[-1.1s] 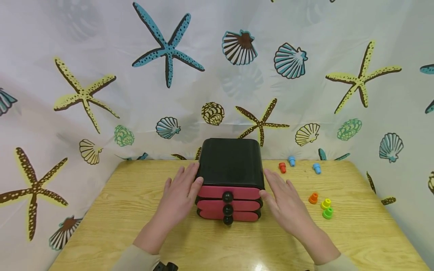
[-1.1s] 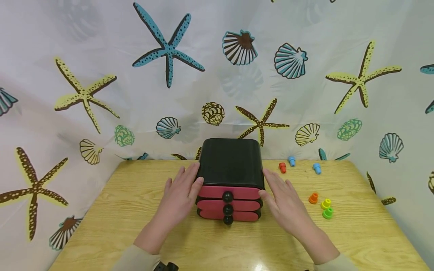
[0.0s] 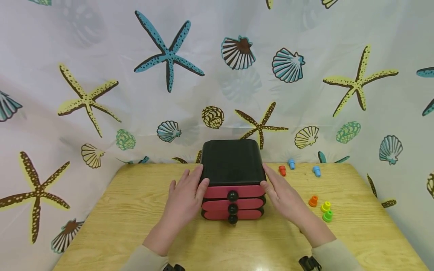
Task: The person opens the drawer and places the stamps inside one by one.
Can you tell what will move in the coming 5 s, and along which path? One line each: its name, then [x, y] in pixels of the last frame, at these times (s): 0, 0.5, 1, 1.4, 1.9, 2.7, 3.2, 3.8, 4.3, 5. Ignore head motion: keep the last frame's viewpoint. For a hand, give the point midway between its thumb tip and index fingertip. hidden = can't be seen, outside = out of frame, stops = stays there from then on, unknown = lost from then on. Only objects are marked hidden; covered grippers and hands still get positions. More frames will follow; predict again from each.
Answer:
black mini drawer cabinet: [233, 172] [234, 168] [236, 163] stops
pink drawer with black knob: [233, 192] [234, 186] [236, 179] stops
left hand: [196, 169] [198, 163] [201, 158] [202, 156] [202, 155] [202, 152] [206, 147] [212, 142] stops

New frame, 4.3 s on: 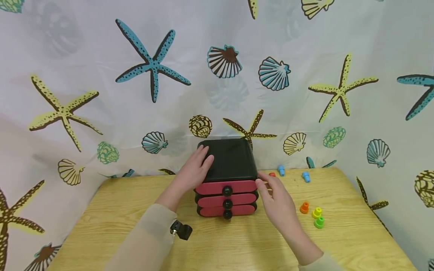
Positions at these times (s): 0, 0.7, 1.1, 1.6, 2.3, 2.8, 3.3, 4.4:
pink drawer with black knob: [227, 187] [227, 187] [227, 187] [227, 187] [228, 187] [227, 187] [227, 189] [228, 196]
right hand: [242, 172] [237, 179] [229, 185] [220, 188] [214, 187] [212, 186] [212, 187] [213, 201]

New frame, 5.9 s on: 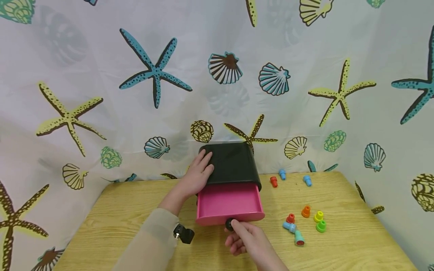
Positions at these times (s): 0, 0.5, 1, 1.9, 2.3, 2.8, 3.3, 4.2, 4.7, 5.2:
right hand: [216, 216] [215, 222] [216, 222] [236, 219] [246, 213] [254, 214] [266, 215] [280, 220] [279, 223] [280, 226]

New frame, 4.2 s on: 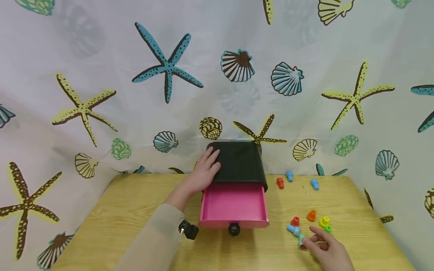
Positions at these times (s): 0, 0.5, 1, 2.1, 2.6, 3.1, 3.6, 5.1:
mint green stamp: [301, 240] [301, 240] [301, 240] [301, 240] [303, 240] [304, 240] [304, 239] [308, 229]

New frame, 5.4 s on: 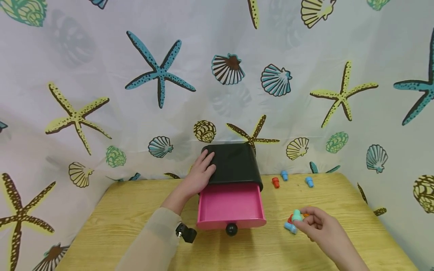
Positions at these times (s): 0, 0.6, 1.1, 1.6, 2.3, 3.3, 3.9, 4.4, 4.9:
mint green stamp: [297, 216] [272, 205] [260, 203] [255, 204] [250, 214] stops
right hand: [275, 207] [254, 198] [243, 196] [238, 197] [238, 195] [258, 192] [271, 195] [275, 198] [274, 200]

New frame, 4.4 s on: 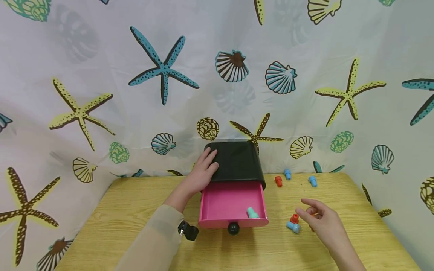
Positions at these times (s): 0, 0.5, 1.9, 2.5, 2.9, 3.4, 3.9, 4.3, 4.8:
red stamp: [294, 218] [294, 218] [294, 217] [294, 217] [295, 217] [295, 216] [293, 208] [286, 203] [278, 200]
right hand: [278, 197] [277, 199] [274, 206] [274, 208] [274, 208] [277, 204] [274, 196] [270, 192] [263, 190]

